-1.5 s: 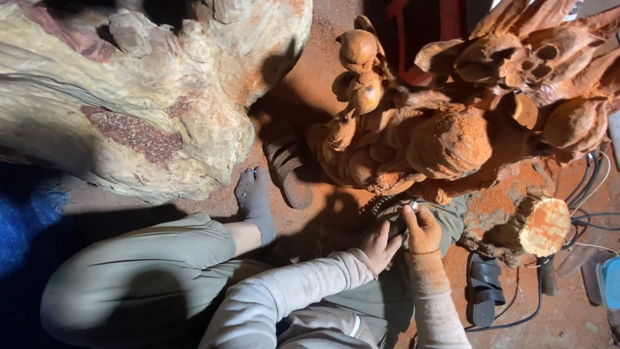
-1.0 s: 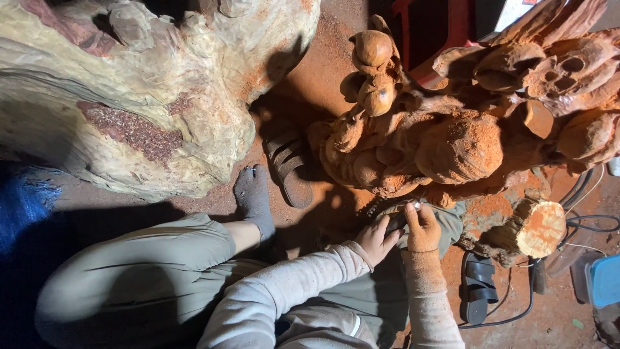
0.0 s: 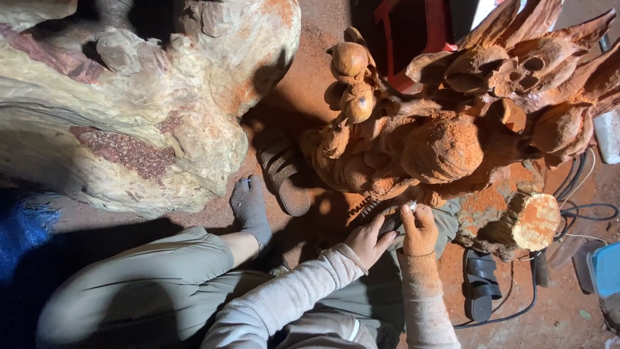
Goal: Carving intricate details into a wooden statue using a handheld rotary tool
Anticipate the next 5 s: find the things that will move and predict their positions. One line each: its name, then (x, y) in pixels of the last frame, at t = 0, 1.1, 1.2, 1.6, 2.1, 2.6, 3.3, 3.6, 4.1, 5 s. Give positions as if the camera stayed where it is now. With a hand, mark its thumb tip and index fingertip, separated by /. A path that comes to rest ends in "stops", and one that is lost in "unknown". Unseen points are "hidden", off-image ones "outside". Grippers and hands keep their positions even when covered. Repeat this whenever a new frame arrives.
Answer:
black rotary carving handpiece: (395, 220) (394, 218) (394, 218) (396, 219) (397, 218) (393, 216) (408, 221) (440, 213) (449, 208) (443, 205)
left hand: (397, 235)/(387, 223) (396, 234)/(386, 219) (396, 234)/(387, 220) (395, 234)/(385, 218) (397, 235)/(385, 216) (395, 230)/(383, 214) (404, 239)/(395, 216) (430, 232)/(438, 196) (445, 230)/(448, 190) (441, 228)/(435, 190)
right hand: (403, 208)/(405, 215) (402, 206)/(404, 210) (403, 206)/(406, 210) (404, 206)/(405, 211) (404, 205)/(404, 209) (403, 201)/(401, 209) (422, 208)/(424, 206) (453, 195)/(453, 194) (453, 187)/(460, 188) (447, 183)/(452, 186)

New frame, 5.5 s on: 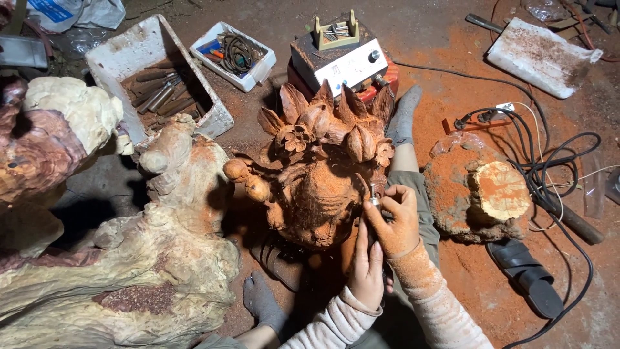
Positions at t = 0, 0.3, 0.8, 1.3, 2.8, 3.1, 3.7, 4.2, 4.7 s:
left hand: (378, 247)/(365, 215) (384, 243)/(371, 214) (379, 246)/(366, 215) (378, 248)/(366, 221) (381, 256)/(367, 230) (377, 253)/(365, 224) (385, 259)/(370, 227) (384, 252)/(370, 222) (381, 249)/(369, 222)

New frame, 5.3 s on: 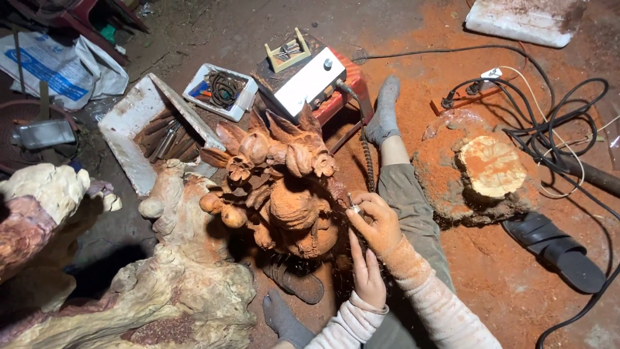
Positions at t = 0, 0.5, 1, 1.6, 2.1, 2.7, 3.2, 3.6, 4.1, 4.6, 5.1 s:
black rotary carving handpiece: (362, 229) (360, 234) (361, 231) (361, 234) (361, 233) (363, 233) (360, 238) (370, 238) (437, 217) (443, 211) (433, 206)
left hand: (371, 254)/(354, 231) (369, 259)/(351, 237) (368, 255)/(352, 231) (368, 257)/(351, 233) (367, 256)/(352, 232) (368, 257)/(353, 233) (367, 263)/(353, 239) (399, 268)/(388, 239) (446, 247)/(425, 216) (483, 204)/(472, 182) (425, 229)/(410, 203)
right hand: (350, 215)/(353, 212) (349, 218)/(354, 217) (350, 216)/(352, 211) (350, 217)/(353, 213) (350, 216)/(353, 212) (351, 218)/(355, 217) (354, 224)/(355, 221) (375, 257)/(371, 253) (440, 250)/(434, 254) (393, 249)/(387, 260) (450, 191)/(446, 202)

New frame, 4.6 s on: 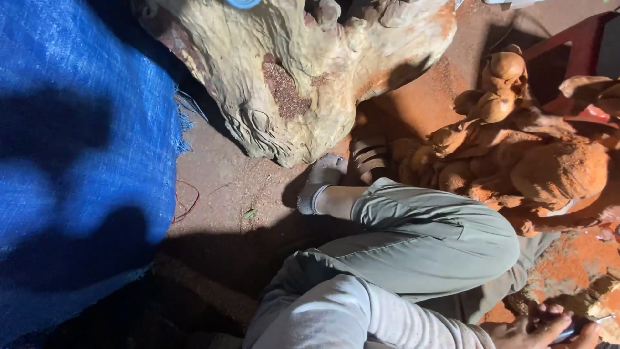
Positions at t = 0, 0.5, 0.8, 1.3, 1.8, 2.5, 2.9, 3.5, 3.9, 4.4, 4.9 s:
black rotary carving handpiece: (564, 328) (571, 320) (525, 251) (532, 234) (527, 233) (525, 235) (527, 236) (526, 239) (520, 238) (515, 238) (511, 239)
left hand: (544, 337)/(568, 324) (555, 326)/(600, 315) (503, 264)/(532, 245) (527, 237)/(547, 222) (522, 235)/(538, 221) (530, 233)/(544, 218) (524, 239)/(542, 222) (520, 244)/(535, 227) (516, 244)/(526, 228) (510, 246)/(522, 229) (498, 247)/(518, 228)
right hand: (552, 321)/(513, 306) (583, 325)/(554, 317) (538, 248)/(542, 247) (541, 226)/(536, 249) (537, 222)/(534, 241) (533, 227)/(529, 242) (535, 230)/(538, 237) (536, 232)/(537, 235) (529, 229)/(529, 240) (523, 230)/(523, 238) (522, 230)/(524, 234)

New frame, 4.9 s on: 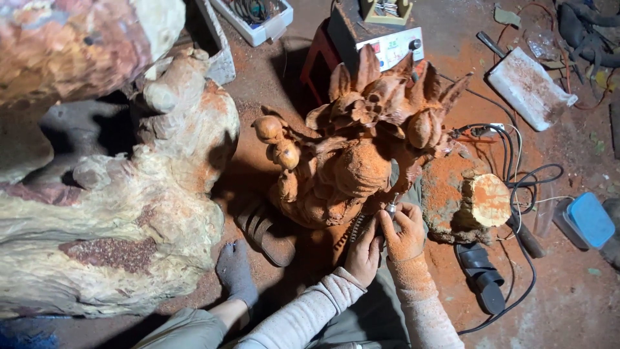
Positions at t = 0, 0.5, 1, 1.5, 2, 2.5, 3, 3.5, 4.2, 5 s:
black rotary carving handpiece: (382, 227) (381, 227) (378, 228) (376, 227) (377, 226) (377, 223) (378, 222) (377, 221) (366, 225) (371, 228)
left hand: (379, 240)/(379, 216) (377, 242)/(377, 216) (373, 242)/(372, 219) (374, 242)/(372, 218) (369, 241)/(369, 216) (372, 238)/(371, 214) (367, 238)/(365, 214) (370, 238)/(365, 212) (351, 242)/(347, 219) (359, 243)/(357, 219)
right hand: (382, 215)/(387, 214) (382, 216)/(386, 214) (379, 216)/(383, 216) (379, 215)/(381, 211) (382, 213)/(382, 211) (381, 210)/(380, 207) (383, 209)/(382, 208) (377, 208)/(376, 207) (376, 215)/(375, 212) (376, 216)/(376, 215)

